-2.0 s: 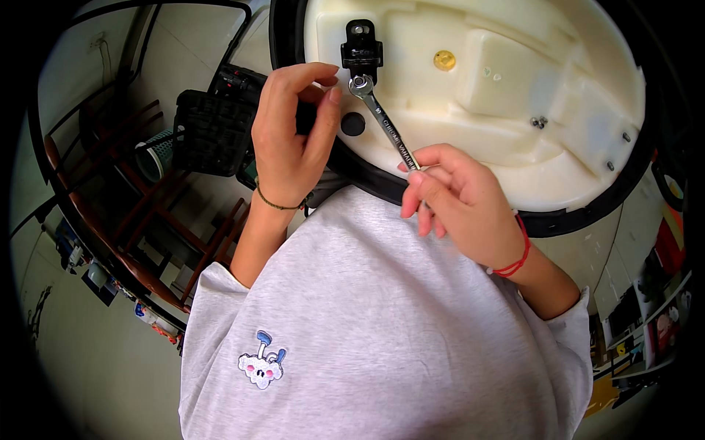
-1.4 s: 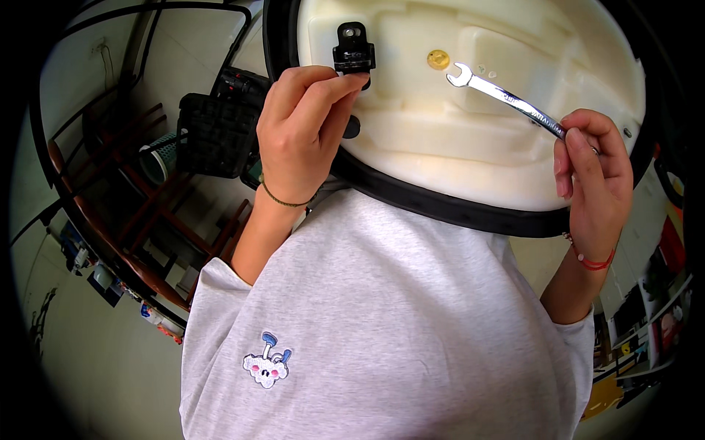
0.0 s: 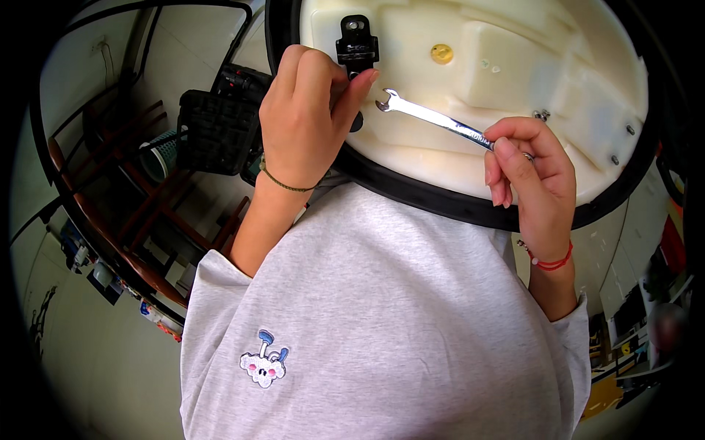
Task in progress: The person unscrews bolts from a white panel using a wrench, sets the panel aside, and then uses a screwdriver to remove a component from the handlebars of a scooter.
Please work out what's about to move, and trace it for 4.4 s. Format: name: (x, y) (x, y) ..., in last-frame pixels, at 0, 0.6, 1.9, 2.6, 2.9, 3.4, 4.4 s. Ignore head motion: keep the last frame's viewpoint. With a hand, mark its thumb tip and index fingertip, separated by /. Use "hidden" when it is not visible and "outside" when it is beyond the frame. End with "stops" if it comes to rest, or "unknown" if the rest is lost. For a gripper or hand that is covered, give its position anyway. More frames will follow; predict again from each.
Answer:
silver combination wrench: hidden (452, 120) (467, 116) (461, 113) (459, 112) (459, 112) (487, 124)
small silver nut: (355, 75) (355, 76) hidden (352, 83) (352, 85) (344, 86) (369, 83)
left hand: (365, 81)/(343, 77) (360, 82)/(347, 65) (349, 90)/(351, 68) (363, 91)/(341, 75) (351, 92)/(346, 75) (352, 96)/(338, 76) (336, 83)/(382, 76)

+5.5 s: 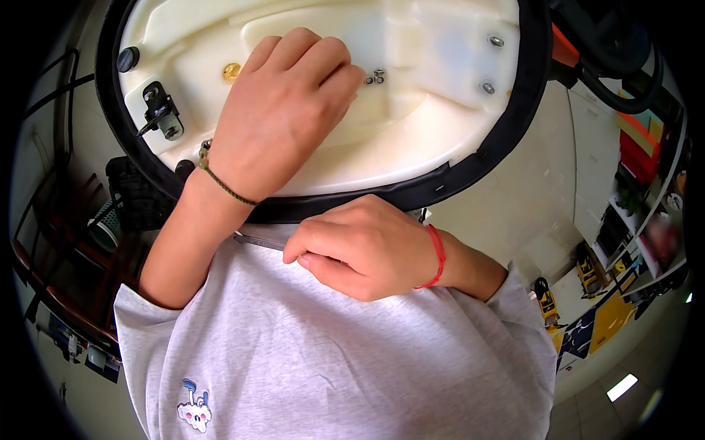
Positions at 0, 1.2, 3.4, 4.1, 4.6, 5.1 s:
silver combination wrench: (289, 246) (302, 173) (330, 18) (308, 13) (310, 13) (481, 111)
small silver nut: hidden (361, 81) (361, 81) (361, 80) (359, 79) (469, 171)
black metal latch bracket: (162, 111) (144, 146) (234, 89) (214, 88) (224, 83) (408, 129)
white oval seat panel with black rim: (331, 77) (331, 77) (314, 56) (307, 54) (313, 53) (451, 129)
left hand: (333, 95)/(348, 78) (159, 149)/(130, 131) (129, 144)/(127, 121) (151, 137)/(159, 119) (137, 134)/(146, 116) (287, 117)/(273, 68)
right hand: (311, 257)/(301, 256) (328, 192)/(306, 187) (355, 30)/(351, 7) (538, 12)/outside (489, 101)/(473, 65) (523, 223)/(523, 192)

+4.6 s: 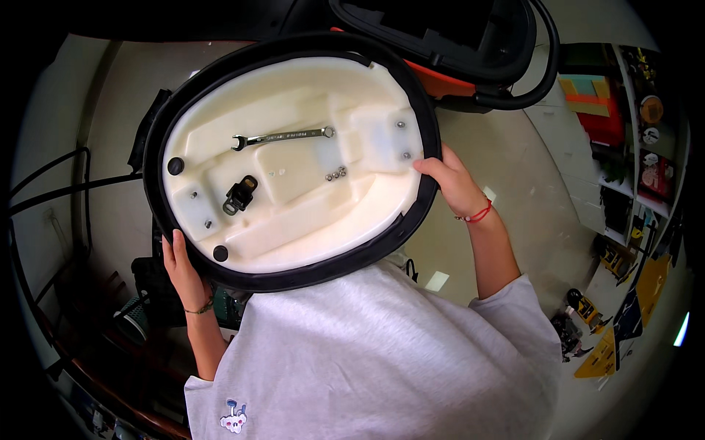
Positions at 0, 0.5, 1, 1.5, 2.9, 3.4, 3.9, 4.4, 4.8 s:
silver combination wrench: (284, 136) (444, 171) (493, 212) (460, 222) (443, 229) stops
small silver nut: (328, 177) (432, 219) hidden hidden hidden hidden hidden hidden hidden
black metal latch bracket: (240, 195) (368, 203) (450, 195) (453, 195) (447, 207) stops
white oval seat panel with black rim: (293, 165) (418, 194) (478, 215) (456, 217) (438, 214) stops
red-handled screwdriver: hidden hidden (370, 232) (370, 232) (310, 176) (194, 214) (231, 211) (230, 194) (223, 191)
left hand: (175, 233)/(178, 219) (284, 213)/(269, 182) (414, 172)/(407, 152) (233, 156)/(237, 149) (290, 206)/(293, 191) (208, 216)/(212, 220) (247, 213)/(243, 215) (258, 200)/(260, 207) (251, 190)/(251, 199)
right hand: (417, 161)/(404, 138) (498, 243)/(491, 217) (488, 281)/(488, 265) (429, 256)/(427, 251) (407, 248)/(405, 245) (415, 163)/(416, 151) (413, 176)/(416, 177) (417, 183)/(425, 183) (422, 190)/(431, 191)

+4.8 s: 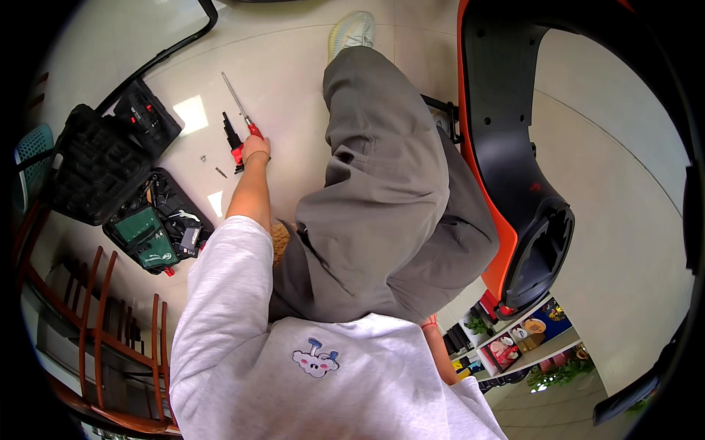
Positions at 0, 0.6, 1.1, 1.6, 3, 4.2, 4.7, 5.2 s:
black L-shaped screwdriver: hidden hidden hidden hidden (556, 292) (527, 271) (526, 273) (519, 272)
left hand: (268, 139)/(256, 143) (258, 137)/(246, 136) (216, 182)/(217, 184) (213, 210)/(214, 192) (610, 420)/(638, 377) unknown
right hand: (412, 288)/(411, 288) (434, 280)/(434, 280) (529, 264)/(527, 258) (496, 186)/(494, 182) (547, 300)/(549, 295) (521, 271)/(526, 272) (520, 275)/(524, 276) (511, 278)/(516, 276)

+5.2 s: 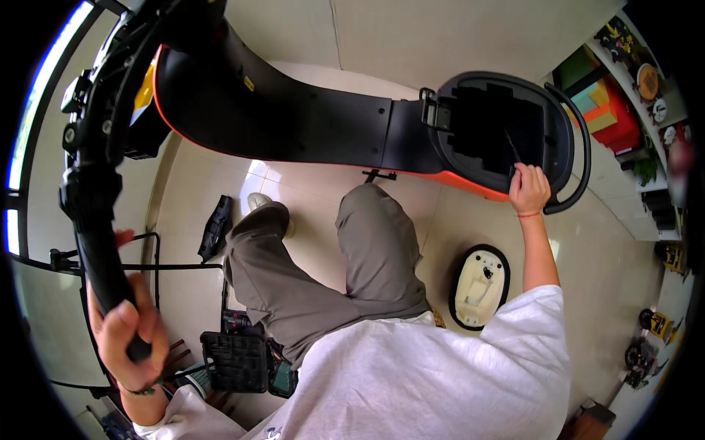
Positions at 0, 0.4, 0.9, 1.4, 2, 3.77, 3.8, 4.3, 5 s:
black scooter handlebar: (116, 77) (101, 41) (97, 25) (115, 7) (121, 3) hidden hidden hidden hidden
small silver screw: hidden (106, 56) (106, 56) (106, 56) (113, 53) (131, 50) (125, 52) (143, 49) (148, 49)
left hand: (122, 296)/(122, 230) (137, 314)/(145, 229) (203, 325)/(182, 237) (204, 327)/(184, 246) (199, 327)/(184, 248) unknown
right hand: (521, 172)/(519, 166) (533, 165)/(535, 158) unknown

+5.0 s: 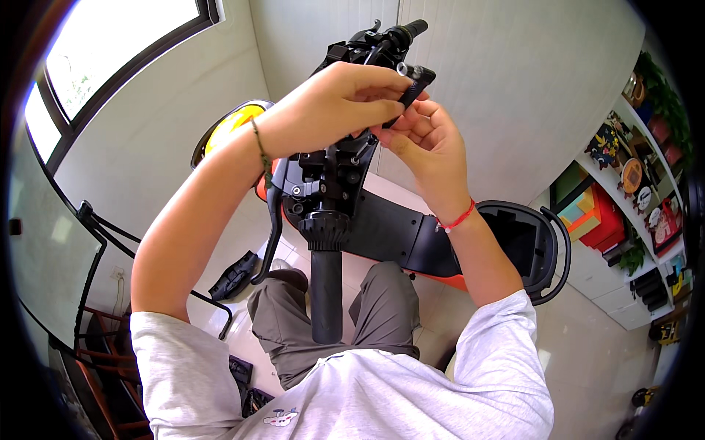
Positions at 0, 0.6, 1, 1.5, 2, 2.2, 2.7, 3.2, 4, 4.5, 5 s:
black L-shaped screwdriver: (397, 110) (388, 106) (385, 107) (377, 105) (386, 107) (394, 107) (389, 100) (412, 126) (450, 120) (450, 133) hidden
left hand: (403, 107)/(410, 106) (389, 107)/(379, 99) (383, 103)/(390, 92) (381, 109)/(369, 104) (390, 108)/(391, 93) (399, 111)/(400, 98) (397, 101)/(390, 89) (353, 154)/(357, 148) (353, 162)/(354, 160) stops
right hand: (388, 125)/(399, 101) (367, 143)/(376, 118) (373, 131)/(379, 110) (364, 135)/(370, 116) (366, 132)/(369, 108) (376, 128)/(379, 110) (381, 125)/(379, 113) (378, 131)/(382, 118) (429, 113)/(423, 101) (430, 126)/(425, 113) unknown

